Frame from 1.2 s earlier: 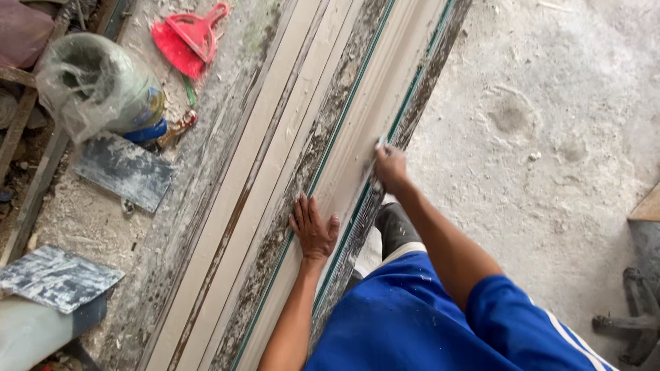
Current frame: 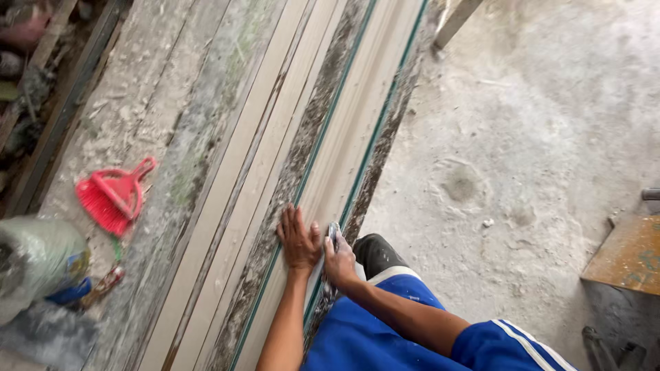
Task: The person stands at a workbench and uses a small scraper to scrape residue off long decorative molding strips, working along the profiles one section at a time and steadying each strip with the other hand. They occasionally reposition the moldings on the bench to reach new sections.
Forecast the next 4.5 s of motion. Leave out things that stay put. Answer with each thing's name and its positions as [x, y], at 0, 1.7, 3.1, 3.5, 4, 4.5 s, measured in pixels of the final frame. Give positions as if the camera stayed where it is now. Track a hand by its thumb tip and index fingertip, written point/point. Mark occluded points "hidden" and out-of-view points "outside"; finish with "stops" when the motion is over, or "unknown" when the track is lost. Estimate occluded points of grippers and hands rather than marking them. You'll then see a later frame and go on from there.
small metal scraper: [334, 232] outside outside [426, 3] [403, 46] [331, 185]
left hand: [316, 225]/[297, 207] [353, 134]/[336, 119] [363, 138]/[347, 136] [372, 148]/[358, 147] [374, 177]/[359, 178] [356, 271]/[340, 276]
right hand: [327, 240]/[336, 228] outside/[405, 11] outside outside/[426, 4] [413, 41]/[402, 49] [334, 187]/[325, 181]

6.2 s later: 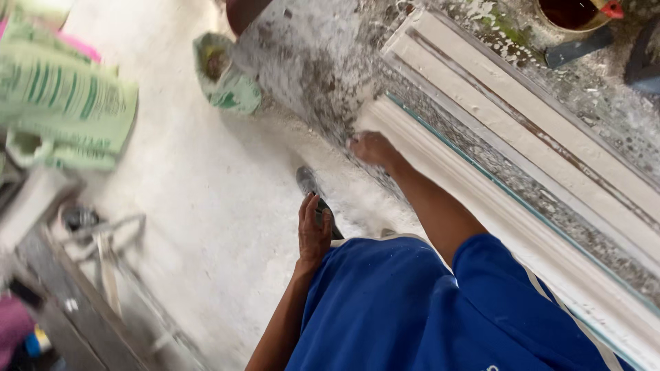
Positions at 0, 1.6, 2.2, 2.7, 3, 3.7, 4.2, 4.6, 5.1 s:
small metal scraper: [352, 144] hidden [259, 109] [288, 156] [311, 171] [390, 170] [419, 169] [436, 180] [418, 158]
left hand: [327, 214]/[317, 198] [239, 74]/[253, 87] [260, 70]/[268, 83] unknown
right hand: [345, 142]/[355, 141] [232, 85]/[232, 80] [255, 125]/[263, 122] [274, 174]/[282, 175] [295, 189]/[305, 189] [387, 177]/[398, 173] [422, 174]/[424, 167] [438, 186]/[435, 178] [424, 170]/[427, 168]

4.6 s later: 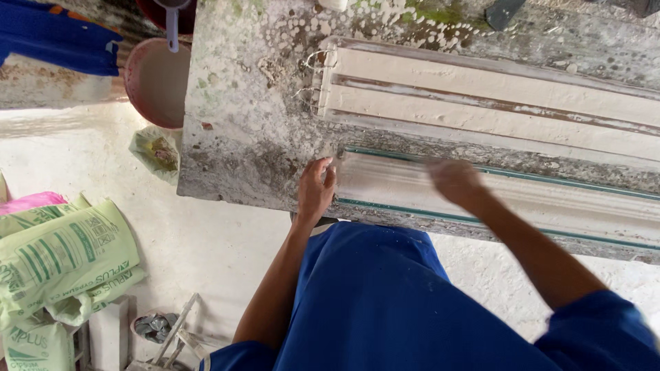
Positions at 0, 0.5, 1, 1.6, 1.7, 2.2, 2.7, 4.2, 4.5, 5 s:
small metal scraper: [425, 164] [398, 152] [405, 156] [390, 151] [355, 141] [367, 151] [495, 179] [419, 253] [391, 256] [336, 208]
left hand: [331, 169]/[329, 158] [346, 181]/[342, 170] [343, 184]/[343, 173] [339, 185]/[340, 176] [339, 186]/[339, 176] [334, 188]/[335, 184] [329, 193]/[329, 188] [319, 185]/[307, 185] [317, 190]/[323, 182] [330, 200]/[329, 194]
right hand: [430, 170]/[423, 160] [409, 161]/[410, 156] [411, 162]/[399, 145] [400, 157]/[397, 143] [376, 149]/[378, 145] [367, 157]/[356, 137] [497, 182]/[500, 183] [411, 265]/[424, 257] [383, 267]/[390, 258] [331, 226]/[336, 228]

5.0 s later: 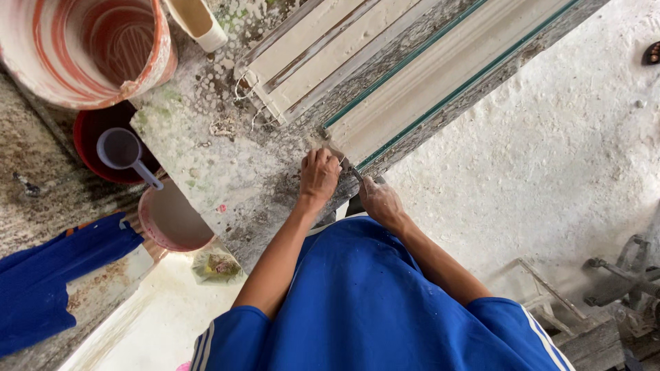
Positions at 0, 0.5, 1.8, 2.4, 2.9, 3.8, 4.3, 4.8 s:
small metal scraper: [352, 170] [350, 164] [352, 154] [360, 163] [370, 155] [364, 144] [361, 139] [367, 115]
left hand: [340, 168]/[336, 164] [334, 148]/[337, 147] [340, 132]/[346, 136] [340, 139]/[331, 140] [345, 140]/[341, 142] [336, 140]/[337, 139] [335, 138]/[339, 141] [339, 135]/[344, 139]
right hand: [360, 185]/[366, 185] [354, 176]/[358, 175] [349, 164]/[354, 162] [364, 171]/[368, 164] [360, 155]/[368, 152] [351, 145]/[353, 142] [338, 134]/[345, 135] [354, 114]/[361, 117]

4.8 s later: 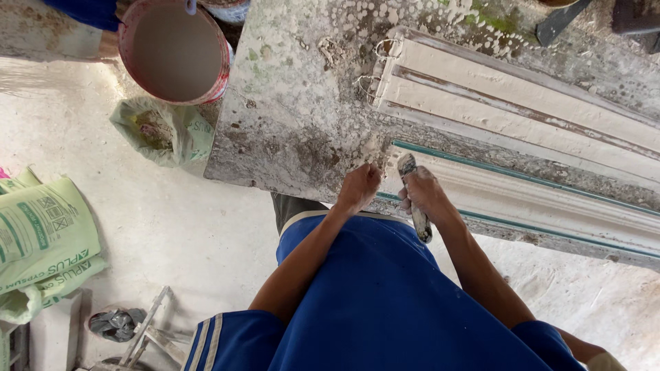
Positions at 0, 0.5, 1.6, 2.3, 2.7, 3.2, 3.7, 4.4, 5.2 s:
small metal scraper: [411, 185] [380, 191] [395, 195] [413, 216] [354, 222] [355, 197] [342, 216] [360, 161] [354, 198]
left hand: [376, 172]/[375, 177] [373, 167]/[369, 169] [391, 196]/[388, 194] [387, 181]/[383, 181] [394, 171]/[391, 176] [387, 174]/[388, 176] [382, 173]/[382, 175] [372, 149]/[370, 146] [328, 167]/[319, 165]
right hand: [406, 176]/[404, 180] [376, 180]/[381, 185] [385, 187]/[388, 188] [415, 210]/[412, 200] [343, 236]/[356, 218] [345, 210]/[357, 197] [335, 226]/[348, 205] [342, 181]/[350, 166] [343, 201]/[358, 188]

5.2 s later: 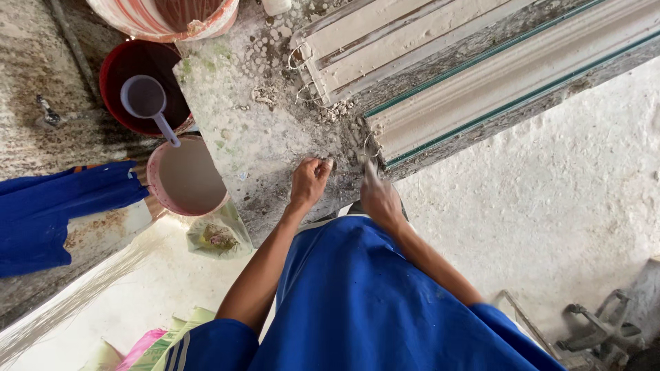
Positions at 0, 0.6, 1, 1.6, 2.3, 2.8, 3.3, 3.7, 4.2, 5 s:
small metal scraper: [370, 170] [411, 184] [369, 180] [396, 169] [258, 199] [245, 186] [263, 223] [356, 173] [397, 152] [358, 133]
left hand: [330, 162]/[323, 167] [317, 178]/[312, 172] [305, 178]/[301, 171] [285, 192]/[282, 187] [229, 223]/[235, 217] [231, 208]/[246, 196] [227, 215]/[244, 200] [222, 242]/[222, 243] [314, 163]/[312, 158] [321, 155]/[315, 153]
right hand: [363, 179]/[368, 159] [420, 193]/[406, 186] [380, 191]/[365, 172] [399, 177]/[381, 163] [275, 200]/[261, 196] [272, 188]/[246, 182] [286, 221]/[281, 217] [364, 190]/[358, 172] [389, 153]/[397, 136] [354, 152]/[357, 134]

